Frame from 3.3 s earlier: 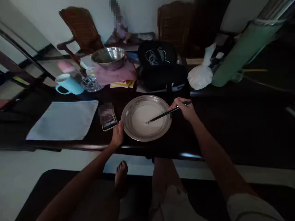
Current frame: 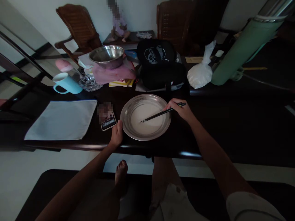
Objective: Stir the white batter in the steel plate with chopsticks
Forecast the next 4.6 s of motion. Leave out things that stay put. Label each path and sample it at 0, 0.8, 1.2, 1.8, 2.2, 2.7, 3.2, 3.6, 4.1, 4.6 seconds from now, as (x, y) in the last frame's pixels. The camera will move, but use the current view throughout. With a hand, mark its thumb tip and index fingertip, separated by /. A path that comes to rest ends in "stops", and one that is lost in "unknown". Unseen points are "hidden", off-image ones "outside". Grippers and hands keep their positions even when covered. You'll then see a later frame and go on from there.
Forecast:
pair of black chopsticks: (164, 112) (165, 112) (164, 113) (168, 108) (167, 108) (170, 108) (171, 110) (170, 109) (168, 112) (166, 112)
right hand: (170, 101)/(169, 110) (170, 101)/(169, 109) (170, 101)/(169, 109) (173, 98)/(172, 106) (172, 98)/(171, 107) (175, 96)/(173, 106) (176, 96)/(174, 107) (175, 97)/(173, 107) (173, 98)/(171, 109) (170, 100)/(170, 109)

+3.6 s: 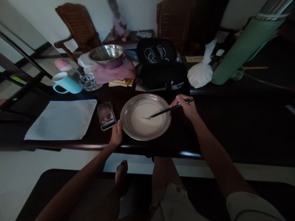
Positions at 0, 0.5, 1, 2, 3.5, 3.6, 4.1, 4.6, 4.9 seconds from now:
pair of black chopsticks: (171, 109) (168, 111) (166, 112) (166, 108) (164, 111) (166, 108) (170, 108) (168, 110) (169, 108)
right hand: (175, 96)/(173, 106) (173, 98)/(172, 108) (171, 100)/(170, 109) (171, 99)/(170, 107) (169, 101)/(169, 109) (171, 99)/(170, 107) (174, 96)/(172, 106) stops

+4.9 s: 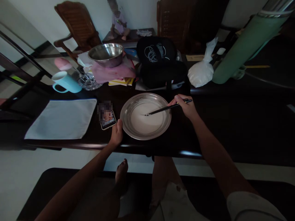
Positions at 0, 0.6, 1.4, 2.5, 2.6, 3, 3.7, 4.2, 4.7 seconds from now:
pair of black chopsticks: (169, 107) (164, 110) (164, 111) (168, 110) (164, 112) (164, 110) (168, 111) (164, 111) (165, 110)
right hand: (173, 96)/(171, 106) (169, 100)/(168, 108) (170, 100)/(168, 108) (172, 98)/(170, 108) (169, 101)/(168, 109) (170, 100)/(167, 107) (173, 97)/(169, 107) (170, 100)/(165, 106) (171, 99)/(165, 105)

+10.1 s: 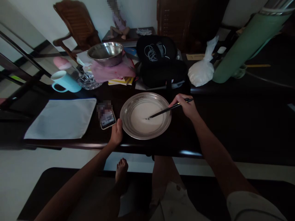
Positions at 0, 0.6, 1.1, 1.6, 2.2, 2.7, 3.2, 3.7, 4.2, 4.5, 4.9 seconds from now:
right hand: (175, 95)/(170, 106) (171, 98)/(167, 106) (174, 95)/(170, 105) (175, 95)/(171, 106) (172, 98)/(169, 105) (175, 95)/(172, 105) (173, 96)/(171, 107) (170, 99)/(168, 107) stops

